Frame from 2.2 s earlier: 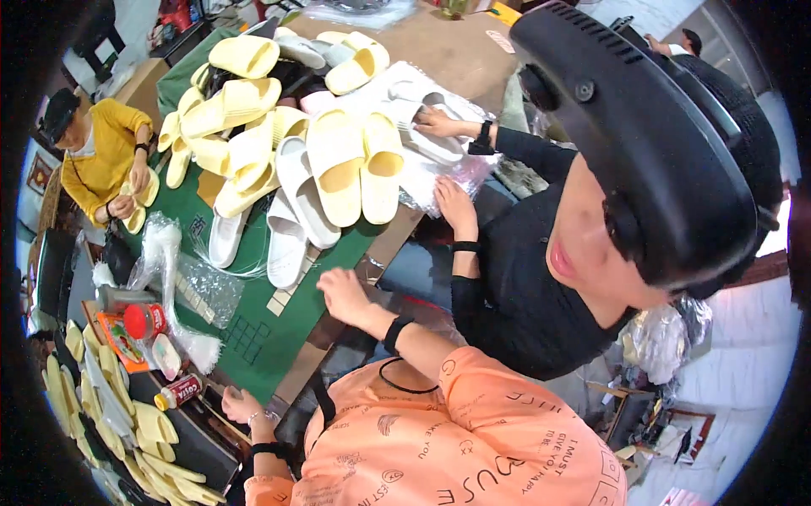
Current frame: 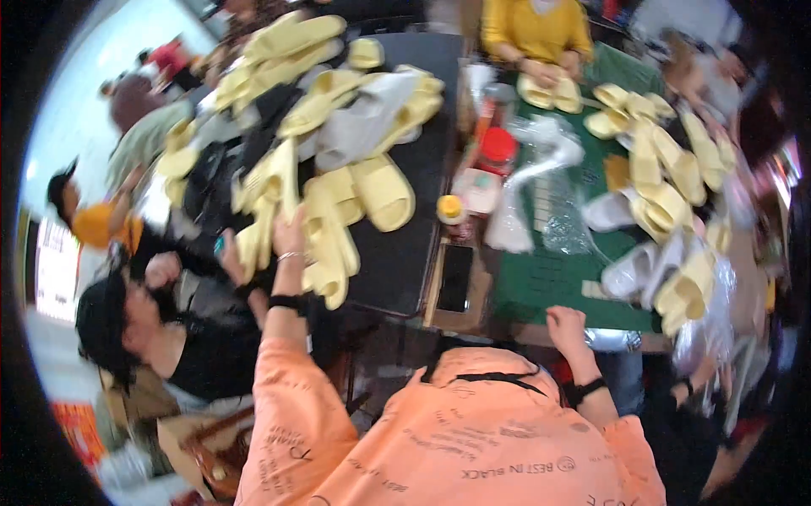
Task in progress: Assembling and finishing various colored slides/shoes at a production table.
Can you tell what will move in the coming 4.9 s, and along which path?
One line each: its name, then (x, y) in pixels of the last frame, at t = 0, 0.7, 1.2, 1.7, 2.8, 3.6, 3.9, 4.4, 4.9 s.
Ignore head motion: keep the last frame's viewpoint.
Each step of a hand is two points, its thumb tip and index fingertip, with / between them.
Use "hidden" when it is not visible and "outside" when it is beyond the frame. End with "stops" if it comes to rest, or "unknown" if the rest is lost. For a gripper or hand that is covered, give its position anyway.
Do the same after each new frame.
yellow ribbed slide: (257, 196) (237, 146) (541, 211) (548, 234) (528, 268) stops
yellow ribbed slide: (285, 181) (249, 139) (600, 165) (624, 274) (581, 283) stops
thin clear plastic tie: hidden hidden hidden hidden hidden (609, 293) (589, 290) (578, 298) (550, 293)
left hand: (311, 213)/(304, 204) (240, 211)/(249, 197) (544, 308)/(551, 290) (543, 284)/(538, 265) (583, 311)/(585, 306) (600, 297)/(598, 298) (598, 314)/(600, 312) (582, 373)/(588, 373) (544, 306)/(548, 306)
right hand: (554, 319)/(553, 315) (494, 284)/(493, 269) (565, 258)/(573, 224) (616, 313)/(611, 288) (619, 299)/(617, 303) (623, 296)/(621, 297) (579, 256)/(574, 261) (572, 240)/(569, 242) (557, 292)/(546, 291)

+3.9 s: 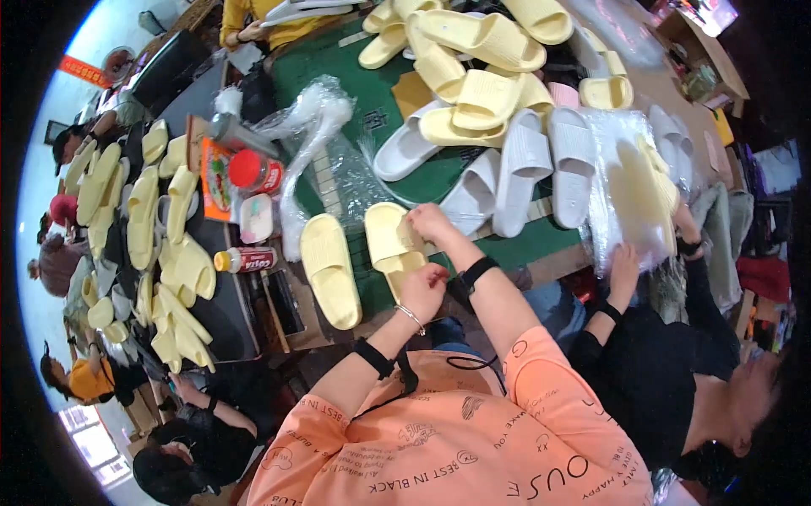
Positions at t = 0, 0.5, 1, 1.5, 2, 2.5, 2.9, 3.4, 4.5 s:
thin clear plastic tie: (430, 250) (411, 271) (345, 295) (345, 285) (338, 267) (356, 267) (374, 266) (374, 280) (399, 236)
left hand: (442, 280)/(446, 276) (405, 380)/(415, 376) (339, 315)/(346, 312) (318, 237)/(321, 227) (330, 230)/(334, 235) (333, 228)/(334, 228) (332, 225)/(332, 224) (312, 212)/(314, 213) (387, 219)/(383, 219)
right hand: (408, 214)/(408, 220) (408, 192)/(406, 195) (350, 292)/(349, 291) (355, 287)/(351, 293) (340, 263)/(335, 263) (371, 296)/(370, 292) (435, 290)/(430, 277) (414, 294)/(409, 294) (412, 254)/(414, 251)

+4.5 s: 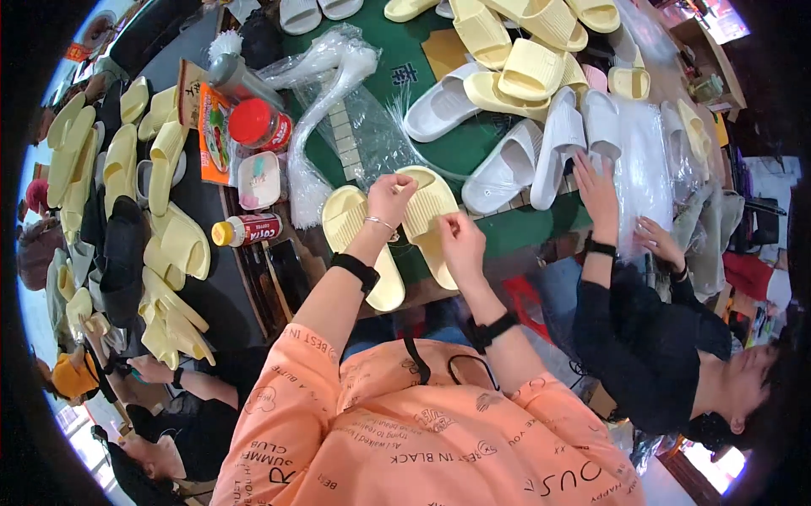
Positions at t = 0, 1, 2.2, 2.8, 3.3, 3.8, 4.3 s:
yellow ribbed slide: (360, 247) (360, 247) (360, 247) (364, 260) (505, 172) (583, 151) (573, 153)
yellow ribbed slide: (431, 224) (431, 224) (431, 224) (418, 229) (557, 144) (615, 177) (598, 183)
yellow ribbed slide: (157, 329) (157, 329) (157, 329) (157, 329) (157, 329) (157, 329) (148, 363)
yellow ribbed slide: (181, 318) (181, 318) (181, 318) (181, 318) (181, 318) (178, 302) (180, 341)
thin clear plastic tie: (427, 202) (393, 195) (399, 194) hidden hidden hidden hidden
left hand: (413, 183)/(407, 183) (375, 181)/(380, 184) (397, 192)/(397, 193) (334, 267)/(334, 258) (182, 326)/(166, 335) (190, 297)/(172, 302) (221, 374)/(200, 378)
right hand: (444, 222)/(445, 219) (407, 195)/(408, 197) (402, 198)/(401, 202) (396, 286)/(386, 256) (526, 203)/(542, 174) (581, 163)/(594, 157) (339, 297)/(329, 247)

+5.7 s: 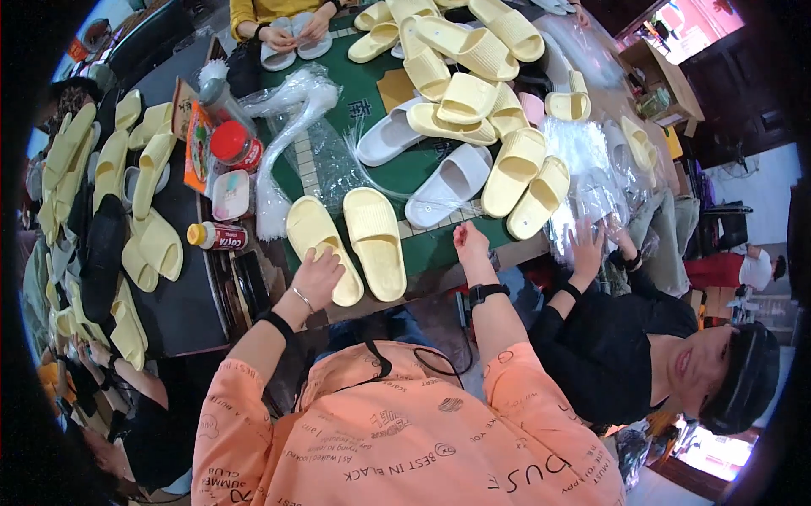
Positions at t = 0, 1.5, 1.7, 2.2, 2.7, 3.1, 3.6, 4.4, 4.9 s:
yellow ribbed slide: (323, 249) (322, 248) (322, 248) (322, 248) (322, 248) (322, 248) (333, 257) (336, 267) (336, 267)
thin clear plastic tie: hidden (428, 242) (426, 248) (429, 270) (376, 284) (349, 282) (328, 264) (404, 272) (368, 228)
left hand: (332, 282)/(335, 272) (436, 263)/(434, 264) (441, 285)/(440, 285) (461, 360)/(461, 358) (375, 297)/(370, 298) (330, 247)/(334, 244) (318, 222)/(316, 228) (311, 195)/(316, 197) (338, 195)/(340, 196)
right hand: (468, 220)/(463, 224) (407, 198)/(399, 201) (396, 190)/(390, 194) (392, 184)/(389, 188) (385, 290)/(374, 293) (359, 282)/(355, 289) (325, 253)/(320, 251) (429, 283)/(424, 286) (409, 243)/(409, 248)

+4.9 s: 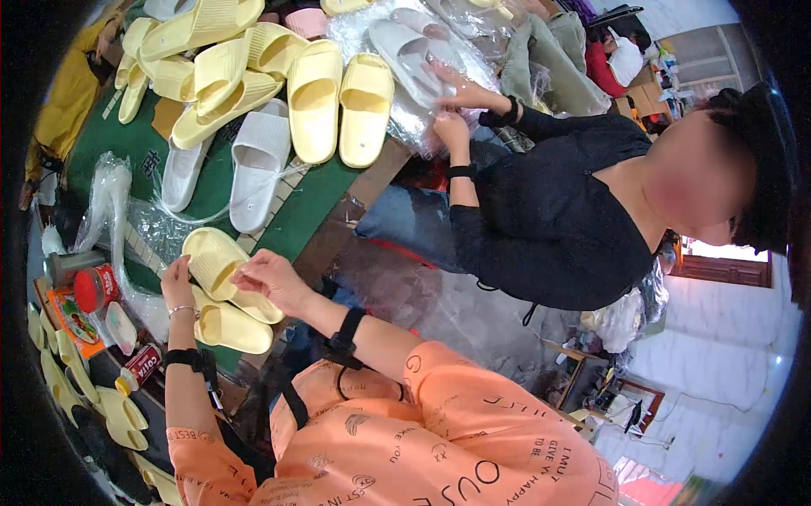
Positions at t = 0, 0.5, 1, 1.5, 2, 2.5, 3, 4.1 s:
thin clear plastic tie: (215, 272) hidden hidden hidden (194, 274) (186, 274) (185, 276) (190, 270)
left hand: (182, 259)/(186, 255) (193, 261)/(196, 258) (195, 277)/(198, 276) (201, 257)/(207, 259) (187, 272)/(193, 267) (180, 276)/(183, 265) (171, 278)/(183, 273) (193, 278)/(197, 269)
right hand: (246, 265)/(251, 269) (236, 296)/(235, 300) (215, 288)/(216, 279) (211, 263)/(208, 260) (198, 275)/(195, 265) (192, 275)/(194, 277) stops

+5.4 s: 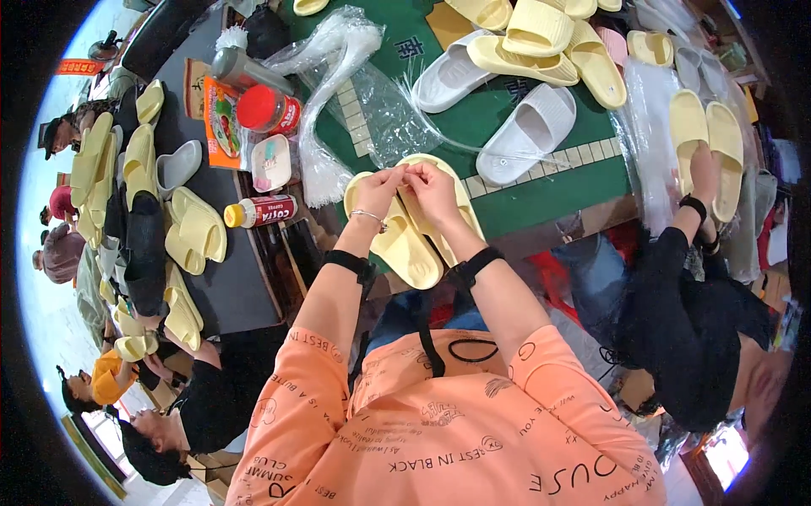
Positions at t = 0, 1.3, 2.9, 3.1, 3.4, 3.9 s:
yellow ribbed slide: (397, 233) (397, 233) (401, 209) (562, 131) (594, 109) (583, 111)
yellow ribbed slide: (442, 210) (442, 210) (485, 188) (606, 125) (601, 155) (590, 162)
left hand: (401, 173)/(405, 169) (401, 173)/(400, 173) (314, 251)/(320, 245) (290, 258)/(297, 252) (253, 269)/(257, 264) (151, 260)/(133, 261)
right hand: (408, 174)/(405, 174) (410, 180)/(411, 177) (443, 234)/(441, 213) (581, 151)/(589, 134) (608, 122)/(609, 110) (553, 204)/(558, 185)

